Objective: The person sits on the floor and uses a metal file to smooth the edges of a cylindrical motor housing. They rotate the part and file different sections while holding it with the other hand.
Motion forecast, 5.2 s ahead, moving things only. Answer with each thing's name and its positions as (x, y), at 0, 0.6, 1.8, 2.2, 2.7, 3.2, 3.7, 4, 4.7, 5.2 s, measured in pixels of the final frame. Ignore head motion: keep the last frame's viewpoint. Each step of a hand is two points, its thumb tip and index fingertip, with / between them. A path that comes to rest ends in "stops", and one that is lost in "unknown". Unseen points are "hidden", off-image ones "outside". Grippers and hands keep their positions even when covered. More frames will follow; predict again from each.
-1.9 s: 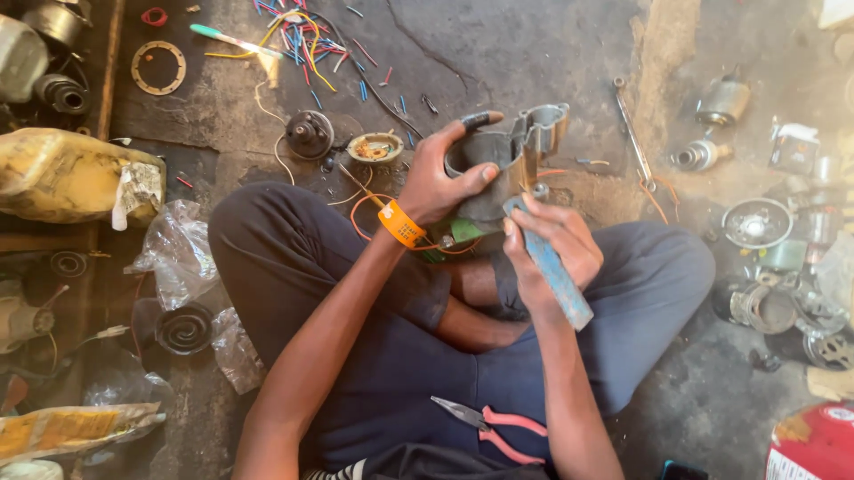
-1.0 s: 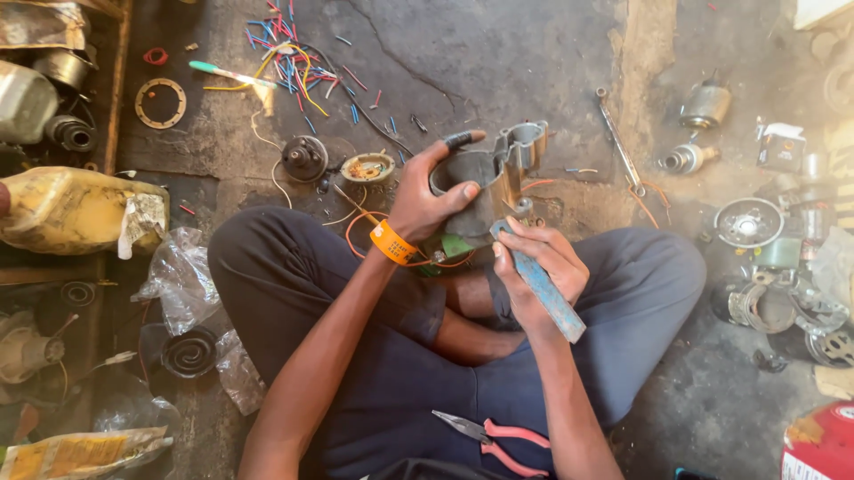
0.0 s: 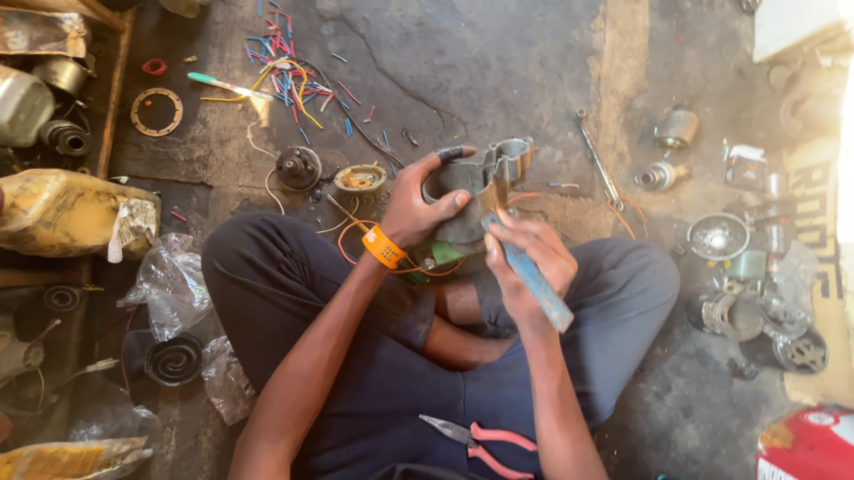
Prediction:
flat blue metal file: (530, 273) (529, 262) (532, 279) (533, 267) (537, 266) (539, 268) (537, 258) stops
left hand: (468, 197)/(469, 152) (472, 200)/(472, 157) (480, 193)/(477, 152) (477, 194)/(474, 155) (477, 199)/(479, 154) (480, 205)/(481, 157) stops

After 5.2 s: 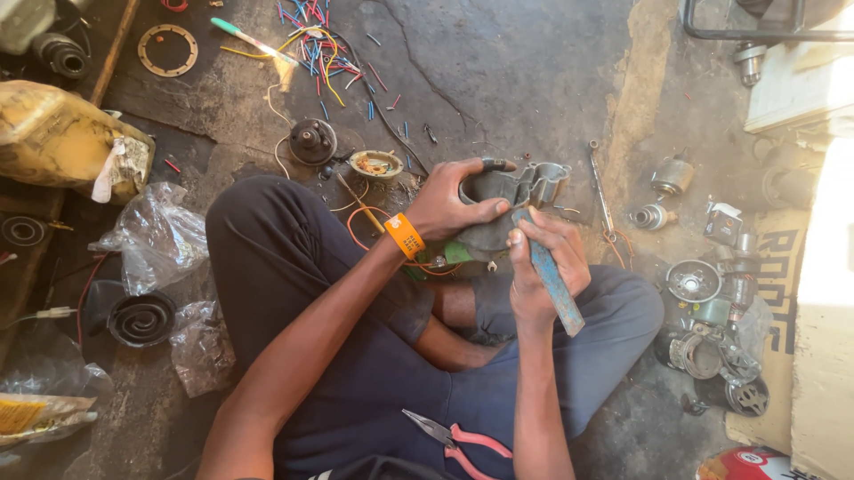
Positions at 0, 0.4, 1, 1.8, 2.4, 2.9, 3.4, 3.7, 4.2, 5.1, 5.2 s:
flat blue metal file: (548, 272) (549, 261) (572, 281) (542, 289) (575, 251) (564, 269) (553, 271) (580, 246) (577, 298) (549, 294) (545, 294)
left hand: (505, 211)/(508, 171) (508, 213)/(511, 171) (504, 194)/(508, 166) (500, 180)/(504, 161) (509, 196)/(509, 165) (515, 193)/(515, 163) (516, 188)/(517, 161) (517, 188)/(515, 162) (513, 182)/(514, 155) (507, 195)/(512, 154) (508, 195)/(512, 153)
right hand: (518, 234)/(523, 225) (523, 231)/(527, 219) (547, 238)/(544, 229) (514, 250)/(528, 236) (537, 230)/(531, 216) (531, 243)/(519, 234) (528, 254)/(522, 241) (539, 228)/(536, 214) (540, 270)/(546, 262) (514, 258)/(522, 247) (512, 260)/(521, 248)

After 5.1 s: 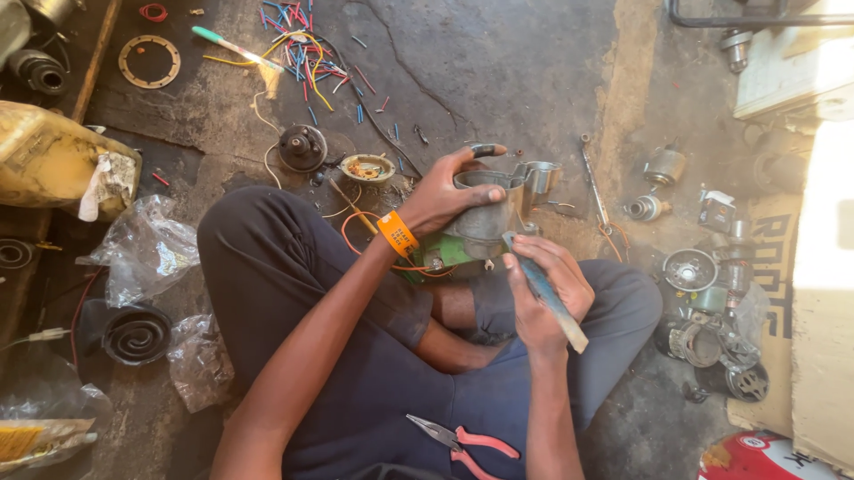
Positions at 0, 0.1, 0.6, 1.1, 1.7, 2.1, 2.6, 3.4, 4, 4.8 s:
flat blue metal file: (546, 292) (542, 293) (546, 291) (555, 280) (558, 292) (559, 273) (558, 299) (559, 272) (588, 257) (541, 294)
right hand: (509, 257)/(517, 246) (507, 259)/(516, 247) (510, 251)/(513, 242) (516, 251)/(519, 240) (521, 246)/(522, 238) (523, 247)/(526, 239) (519, 241)/(518, 235) (523, 238)/(524, 229) (555, 223)/(549, 216) (513, 266)/(522, 253)

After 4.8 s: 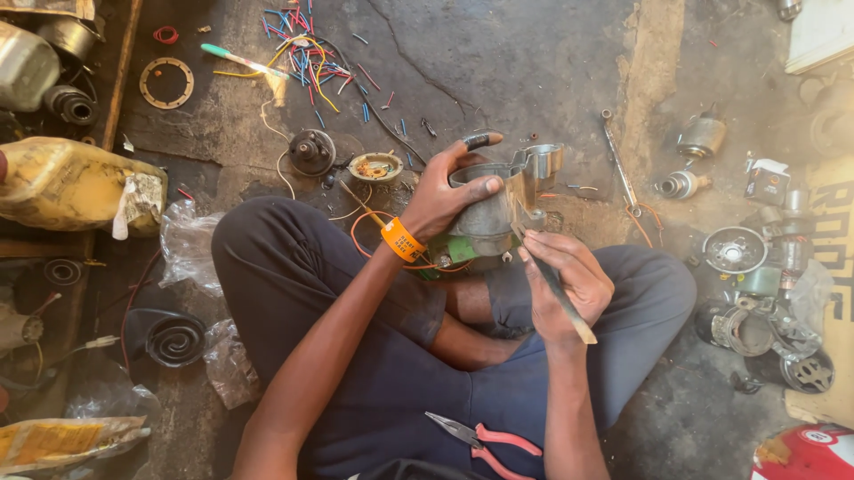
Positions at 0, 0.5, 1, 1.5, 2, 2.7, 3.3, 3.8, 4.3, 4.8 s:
flat blue metal file: (554, 284) (552, 285) (552, 273) (559, 284) (542, 270) (550, 281) (552, 276) (560, 260) (550, 276) (549, 274)
left hand: (497, 185)/(499, 139) (493, 185)/(494, 137) (490, 185)/(490, 141) (492, 188)/(490, 139) (490, 189)/(488, 141) (491, 186)/(488, 135) (498, 191)/(491, 138) (494, 192)/(488, 136) (492, 178)/(486, 128) (496, 187)/(491, 133)
right hand: (524, 255)/(531, 241) (521, 243)/(526, 234) (523, 242)/(528, 232) (532, 236)/(534, 224) (522, 238)/(526, 225) (529, 239)/(533, 222) (530, 231)/(532, 214) (535, 232)/(540, 216) (522, 238)/(527, 222) (529, 244)/(525, 226)

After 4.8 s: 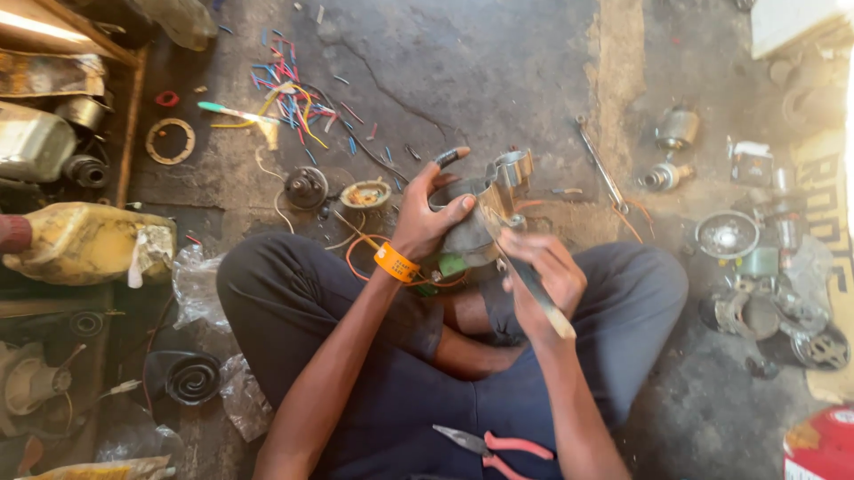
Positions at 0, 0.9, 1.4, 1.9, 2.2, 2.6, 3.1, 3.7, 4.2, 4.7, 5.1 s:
grey metal motor housing: (478, 208) (487, 214) (489, 212) (488, 214) (487, 214) (490, 214) (495, 215) (498, 218) (494, 213) (500, 223) (502, 220)
flat blue metal file: (534, 283) (546, 287) (545, 291) (548, 258) (555, 270) (555, 273) (562, 270) (565, 285) (558, 255) (561, 282) (562, 282)
left hand: (473, 204)/(465, 153) (477, 198)/(472, 150) (482, 195)/(474, 147) (485, 203)/(474, 150) (482, 198)/(472, 148) (484, 203)/(469, 145) (490, 199)/(492, 180) (495, 197)/(498, 182) (493, 200)/(495, 189) (493, 198)/(495, 185) (497, 195)/(491, 180)
right hand: (512, 255)/(504, 238) (513, 256)/(508, 240) (518, 250)/(513, 235) (517, 236)/(514, 225) (525, 243)/(524, 230) (520, 241)/(516, 228) (526, 234)/(525, 221) (527, 239)/(524, 225) (528, 236)/(524, 220) stops

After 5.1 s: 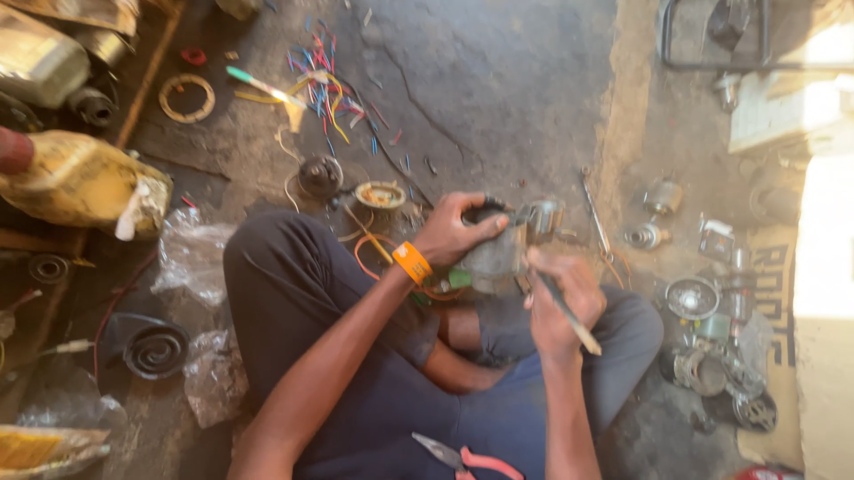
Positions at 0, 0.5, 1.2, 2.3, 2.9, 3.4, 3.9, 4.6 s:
flat blue metal file: (562, 303) (563, 291) (555, 298) (557, 300) (562, 313) (563, 295) (559, 288) (590, 255)
right hand: (532, 255)/(533, 242) (535, 256)/(536, 248) (529, 257)/(528, 242) (536, 257)/(539, 245) (535, 265)/(539, 258) (540, 260)/(537, 245) (531, 249)/(534, 240) (547, 235)/(543, 225)

